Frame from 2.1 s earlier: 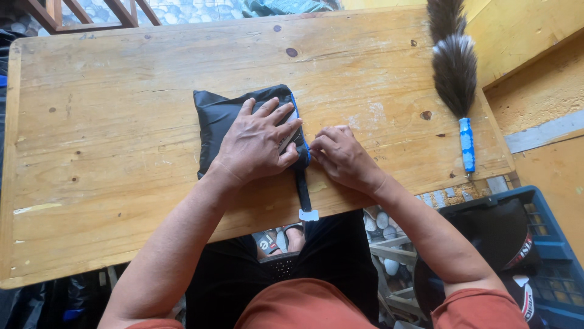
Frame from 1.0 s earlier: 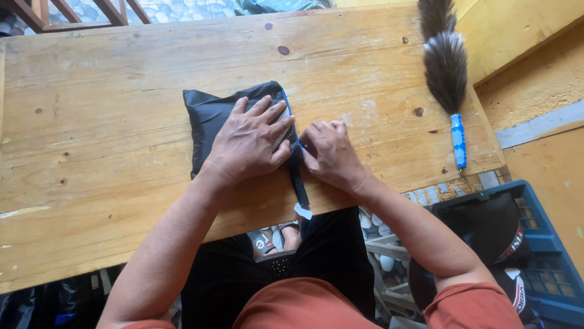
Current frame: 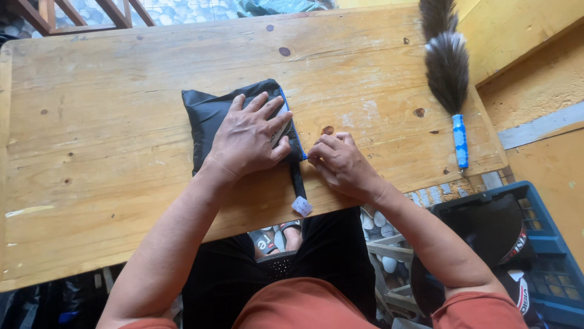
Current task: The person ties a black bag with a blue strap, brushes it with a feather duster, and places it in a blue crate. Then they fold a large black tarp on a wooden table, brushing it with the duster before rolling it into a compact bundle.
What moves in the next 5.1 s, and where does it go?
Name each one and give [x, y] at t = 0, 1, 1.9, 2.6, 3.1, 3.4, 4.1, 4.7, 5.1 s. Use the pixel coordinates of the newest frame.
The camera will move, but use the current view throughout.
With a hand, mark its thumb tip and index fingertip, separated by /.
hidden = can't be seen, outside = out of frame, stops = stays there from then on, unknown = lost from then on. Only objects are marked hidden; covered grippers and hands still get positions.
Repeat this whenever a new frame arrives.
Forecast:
black zippered pouch with white logo stripe: [239, 126] [235, 75] [249, 86] [254, 94] [256, 99] [247, 111] [262, 67] [262, 60] [253, 57]
left hand: [289, 146]/[292, 120] [207, 68]/[204, 73] [209, 65]/[213, 76] [201, 72]/[217, 76] [220, 74]/[225, 76] [193, 73]/[207, 82] [226, 93]/[229, 103] [224, 89]/[222, 92] [211, 87]/[213, 95]
right hand: [310, 167]/[313, 166] [261, 86]/[270, 84] [271, 86]/[282, 85] [284, 83]/[287, 87] [286, 57]/[280, 63] [282, 59]/[268, 71] [311, 55]/[298, 72] [308, 80]/[300, 96] [282, 101]/[289, 99]

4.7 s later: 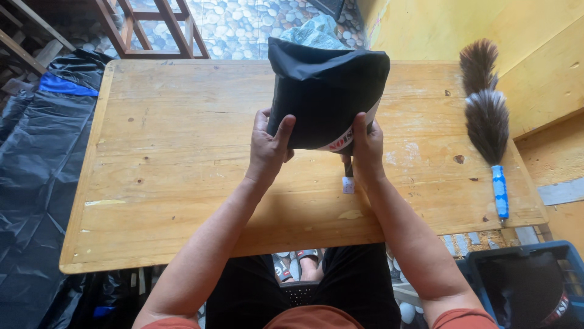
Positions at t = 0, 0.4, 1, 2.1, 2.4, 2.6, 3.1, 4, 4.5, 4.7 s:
black zippered pouch with white logo stripe: [327, 99] [320, 96] [321, 97] [312, 126] [309, 130] [307, 129] [321, 139] [308, 143] [312, 133] [311, 132]
left hand: [292, 120]/[286, 121] [283, 116]/[279, 123] [287, 118]/[284, 120] [292, 126]/[281, 111] [288, 107]/[282, 116] [285, 105]/[279, 118] [302, 109]/[297, 120] [251, 105]/[247, 95] [291, 135]/[273, 117] [290, 142]/[274, 124]
right hand: [364, 120]/[352, 133] [340, 135]/[344, 134] [347, 123]/[350, 129] [349, 125]/[349, 110] [330, 133]/[339, 117] [331, 132]/[343, 123] [379, 107]/[368, 120] [361, 110]/[356, 112] [472, 165]/[507, 153] [480, 182]/[490, 170]

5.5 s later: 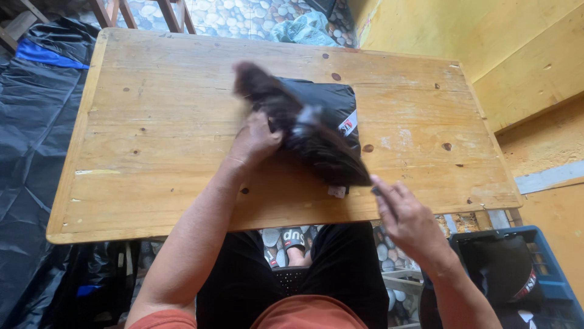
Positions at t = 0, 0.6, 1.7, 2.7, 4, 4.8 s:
black zippered pouch with white logo stripe: [315, 114] [321, 117] [316, 108] [321, 122] [321, 122] [477, 226]
feather duster with blue handle: [318, 139] [393, 133] [386, 123] [431, 114] stops
left hand: [291, 130]/[277, 122] [320, 110]/[291, 117] [293, 125]/[313, 116] [294, 86]/[297, 106] [292, 95]/[292, 109] [436, 200]/[426, 205]
right hand: [380, 204]/[371, 179] [418, 202]/[413, 184] [418, 191]/[419, 171] [349, 105]/[351, 119] [348, 110]/[357, 119] [527, 228]/[508, 208]

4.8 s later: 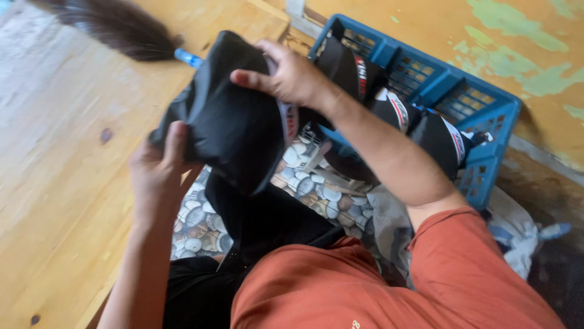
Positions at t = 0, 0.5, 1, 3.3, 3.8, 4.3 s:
black zippered pouch with white logo stripe: [233, 111] [404, 103] [401, 115] hidden hidden hidden
left hand: [181, 129]/[185, 139] [370, 110]/[357, 122] [373, 147]/[369, 131] outside outside outside
right hand: [237, 83]/[242, 61] [408, 79]/[417, 55] [397, 96]/[404, 84] unknown

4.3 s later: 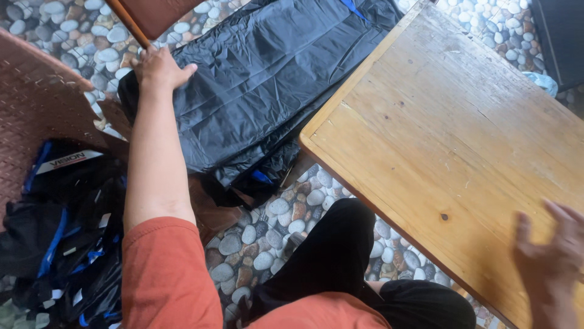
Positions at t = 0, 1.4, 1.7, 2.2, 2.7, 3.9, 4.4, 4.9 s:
large black tarp with blue patch: [260, 82] [261, 90] [263, 91] [229, 108] [191, 135] [144, 181] [203, 147] [406, 110]
left hand: [203, 69]/[168, 55] [115, 122]/[149, 113] [195, 137]/[184, 144] [95, 142]/[100, 145] [63, 213]/[25, 197] outside [58, 217]/[64, 199] [266, 254]/[283, 230]
right hand: [504, 209]/[525, 196] [278, 150]/[284, 159] [277, 150]/[283, 158] [293, 151]/[281, 164] [261, 145]/[267, 147] [268, 118]/[273, 114] [352, 101]/[357, 104] [560, 243]/[560, 241]

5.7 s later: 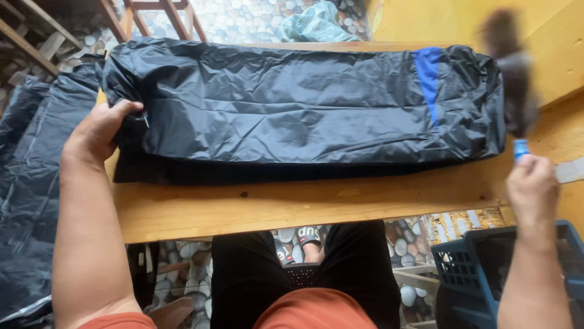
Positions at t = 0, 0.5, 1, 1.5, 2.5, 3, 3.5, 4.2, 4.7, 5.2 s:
feather duster with blue handle: [515, 93] [339, 118] [300, 113] [458, 109] [431, 112] [505, 115] [499, 127] [491, 100] stops
large black tarp with blue patch: [306, 108] [307, 107] [300, 106] [276, 119] [277, 117] [264, 120] [253, 123] [252, 124] stops
left hand: [139, 107]/[136, 104] [130, 120]/[120, 110] [174, 113]/[154, 81] [184, 134]/[168, 111] [167, 131]/[126, 114] unknown
right hand: [527, 159]/[526, 167] [339, 203]/[346, 172] [298, 198]/[298, 165] [453, 186]/[463, 163] [432, 191]/[438, 166] [493, 187]/[510, 167] [490, 192]/[503, 170] [471, 129]/[500, 126] [418, 97]/[436, 92] [418, 111]/[417, 104]

